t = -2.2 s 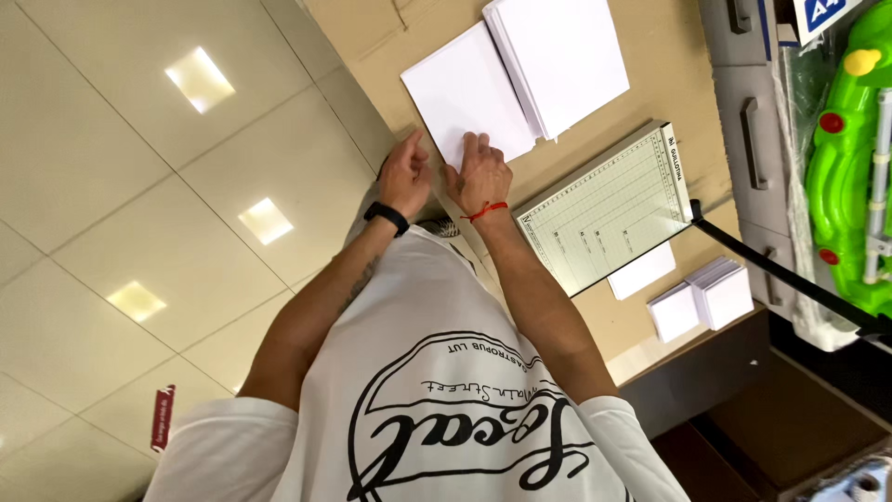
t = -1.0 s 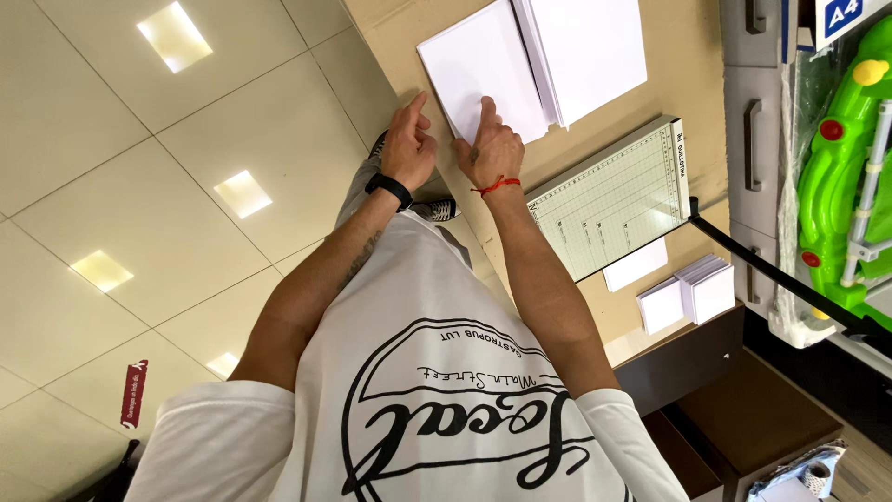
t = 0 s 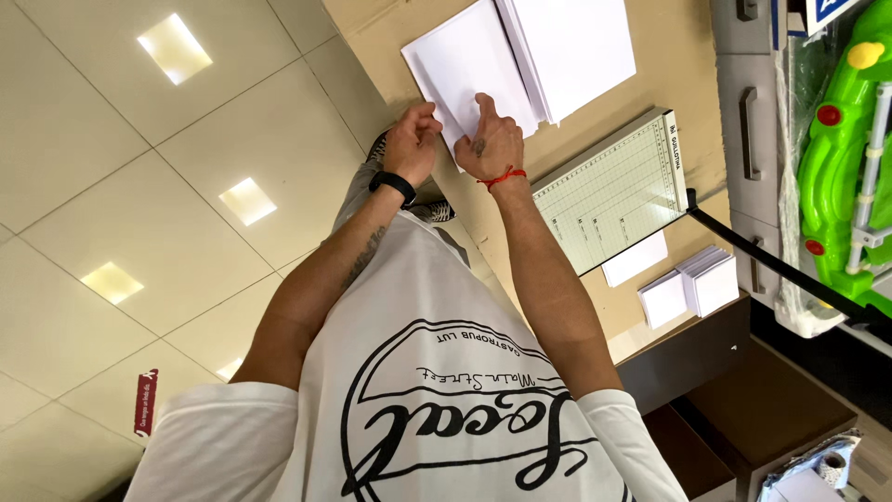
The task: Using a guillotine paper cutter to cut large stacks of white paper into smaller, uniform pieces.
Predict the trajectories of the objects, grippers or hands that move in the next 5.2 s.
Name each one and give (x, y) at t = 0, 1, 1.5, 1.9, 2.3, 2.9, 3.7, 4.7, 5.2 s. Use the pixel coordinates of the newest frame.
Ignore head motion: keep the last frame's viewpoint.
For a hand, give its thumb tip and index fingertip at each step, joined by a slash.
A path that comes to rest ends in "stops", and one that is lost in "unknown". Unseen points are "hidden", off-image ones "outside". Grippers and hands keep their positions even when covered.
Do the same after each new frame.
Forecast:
thin batch of white paper sheets: (472, 75) (474, 82) (464, 94) (509, 155) (597, 226) (600, 227) (628, 237) (634, 240) (648, 249)
left hand: (427, 132)/(432, 102) (416, 122)/(429, 103) (426, 108)/(425, 101) (471, 151)/(465, 143) (570, 193)/(575, 186) (584, 181)/(576, 188) (620, 223)/(641, 216) (618, 228)/(642, 218) (632, 247)/(659, 233)
right hand: (458, 141)/(476, 99) (451, 145)/(475, 105) (488, 149)/(499, 151) (524, 206)/(524, 204) (605, 267)/(611, 264) (611, 272)/(613, 272) (632, 266)/(632, 268) (607, 281)/(600, 281) (669, 299)/(661, 297)

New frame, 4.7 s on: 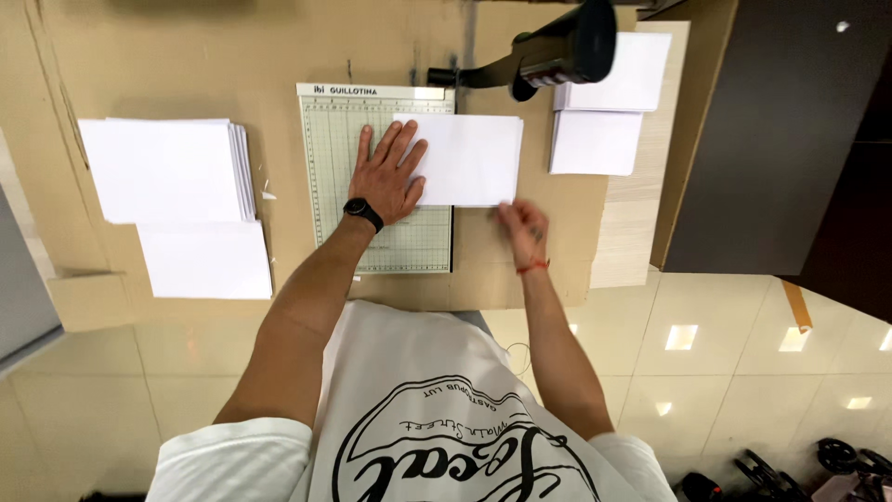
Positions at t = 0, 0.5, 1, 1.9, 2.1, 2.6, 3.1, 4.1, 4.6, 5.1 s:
guillotine blade arm with black handle: (537, 60) (537, 60) (508, 180) (460, 267) (481, 235) (506, 73) stops
left hand: (423, 175)/(429, 142) (440, 181)/(443, 141) (443, 183)/(445, 142) (441, 186)/(440, 142) (442, 181)/(442, 137) (443, 175)/(446, 130) (466, 188)/(469, 151) (340, 301)/(335, 283) (246, 319)/(228, 304) (237, 310)/(199, 286)
right hand: (500, 202)/(502, 205) (490, 199)/(488, 203) (490, 187)/(529, 199) (434, 338)/(446, 362) (506, 317)/(454, 335) (517, 112)/(493, 163) (475, 190)/(477, 191) (281, 280)/(290, 265) (255, 294)/(234, 265) (247, 289)/(227, 257)

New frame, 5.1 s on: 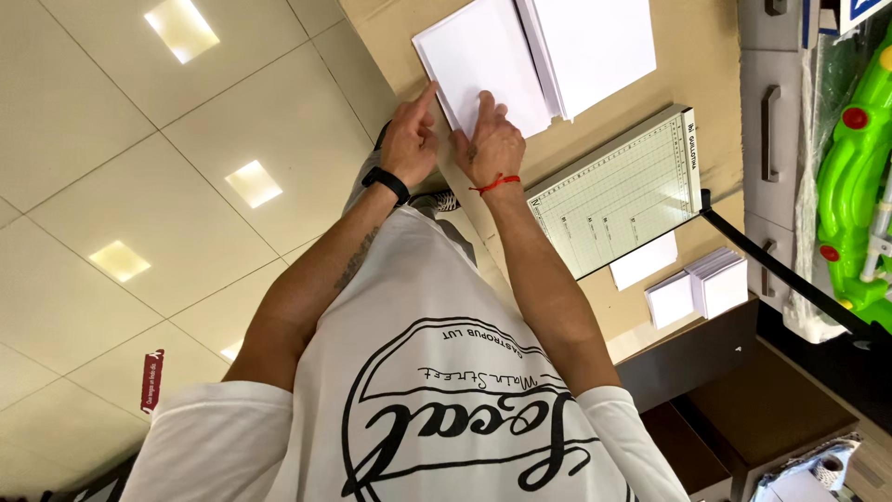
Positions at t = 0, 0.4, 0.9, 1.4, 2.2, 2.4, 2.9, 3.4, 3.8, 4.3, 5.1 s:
thin batch of white paper sheets: (482, 72) (483, 71) (491, 74) (492, 75) (483, 69) (484, 68) (477, 103) (601, 215) (616, 235) (582, 218) (643, 240)
left hand: (423, 133)/(439, 84) (428, 132)/(433, 85) (430, 130)/(449, 82) (428, 127)/(432, 81) (416, 113)/(426, 78) (441, 84)/(441, 84) (440, 115)/(439, 117) (565, 183)/(583, 161) (607, 203)/(618, 205) (579, 182)/(580, 184) (629, 224)/(658, 216)
right hand: (453, 133)/(483, 99) (457, 133)/(486, 96) (457, 131)/(489, 93) (461, 135)/(494, 86) (457, 129)/(492, 84) (461, 128)/(489, 85) (497, 162)/(522, 157) (609, 257)/(615, 256) (611, 269)/(622, 264) (588, 258)/(586, 258) (642, 272)/(640, 273)

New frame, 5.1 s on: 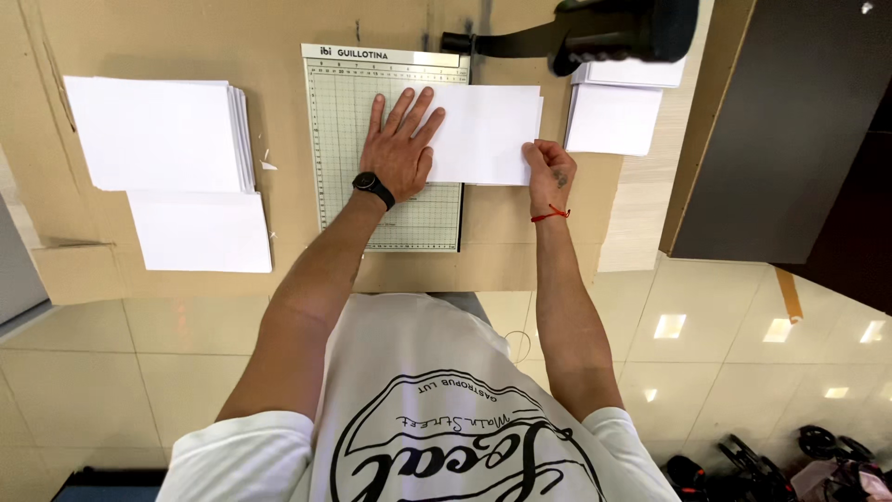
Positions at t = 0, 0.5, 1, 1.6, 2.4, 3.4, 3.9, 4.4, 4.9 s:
guillotine blade arm with black handle: (578, 38) (578, 38) (578, 38) (578, 38) (552, 84) (465, 236) (463, 237) (459, 237) (501, 197)
left hand: (428, 149)/(443, 109) (429, 146)/(442, 103) (432, 145)/(443, 104) (448, 150)/(450, 107) (458, 159)/(456, 108) (451, 150)/(452, 101) (451, 152)/(452, 102) (452, 158)/(454, 106) (452, 164)/(454, 112)
right hand: (526, 144)/(527, 146) (524, 142)/(525, 142) (522, 142)/(524, 142) (515, 188)/(513, 192) (534, 72)/(564, 88) (447, 307)/(452, 326) (448, 310)/(450, 325) (444, 285)/(448, 296) (500, 300)/(468, 305)

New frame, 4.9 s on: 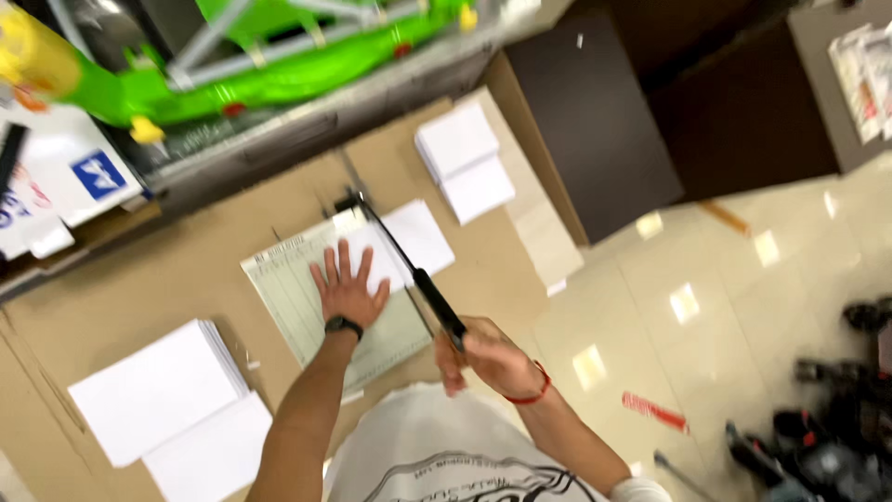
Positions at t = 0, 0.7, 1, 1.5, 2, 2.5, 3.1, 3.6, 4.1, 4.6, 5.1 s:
guillotine blade arm with black handle: (418, 276) (360, 185) stops
small stack of cut white paper: hidden (420, 235) (424, 241) (444, 280) (486, 349) (333, 333) (317, 328) (310, 328) (326, 321) (323, 327) (322, 329)
left hand: (390, 279)/(370, 245) (393, 272)/(376, 240) (427, 262)/(402, 225) (445, 286)/(423, 248) (453, 346)/(446, 309) (314, 346)/(307, 330) (292, 336)/(290, 333) (271, 341)/(280, 337) (287, 338)/(294, 324) (291, 338)/(279, 309) (314, 338)/(304, 313)
right hand: (456, 341)/(442, 361) (411, 268)/(412, 267) (432, 265)/(430, 268) (485, 343)/(490, 361) (496, 353)/(502, 343) (350, 329)/(348, 314) (339, 310)/(333, 308) (329, 324)/(332, 304) (341, 319)/(332, 304) (337, 321)/(325, 317) (337, 324)/(325, 318)

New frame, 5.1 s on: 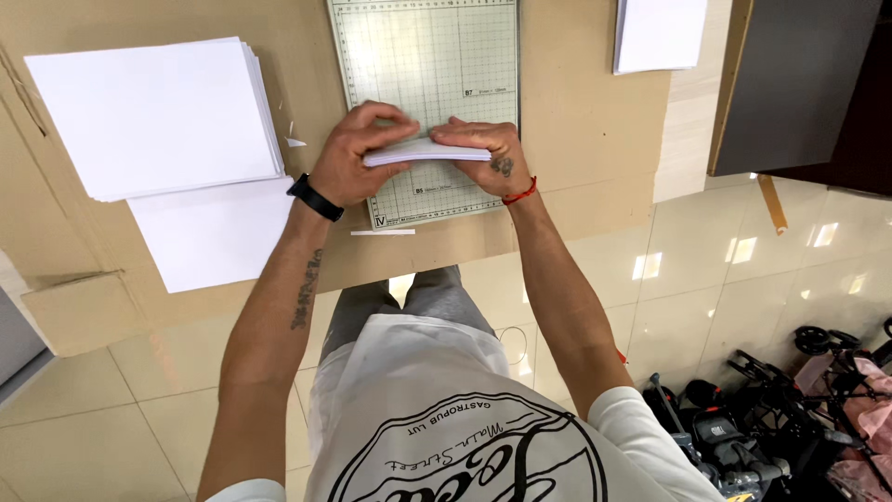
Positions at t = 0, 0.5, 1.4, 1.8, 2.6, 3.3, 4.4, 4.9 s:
small stack of cut white paper: (426, 152) (428, 161) (432, 183) (439, 167) (635, 115) (651, 41) (633, 48) (633, 48)
left hand: (414, 158)/(419, 119) (415, 163)/(425, 136) (420, 186)/(436, 166) (434, 175)/(442, 149) (565, 153)/(533, 126) (553, 170)/(547, 156) (321, 287)/(320, 279) (252, 292)/(242, 284)
right hand: (441, 154)/(435, 139) (437, 167)/(430, 145) (440, 184)/(428, 172) (444, 181)/(451, 160) (634, 128)/(624, 130) (653, 67)/(642, 77) (291, 302)/(287, 281) (271, 266)/(243, 237)

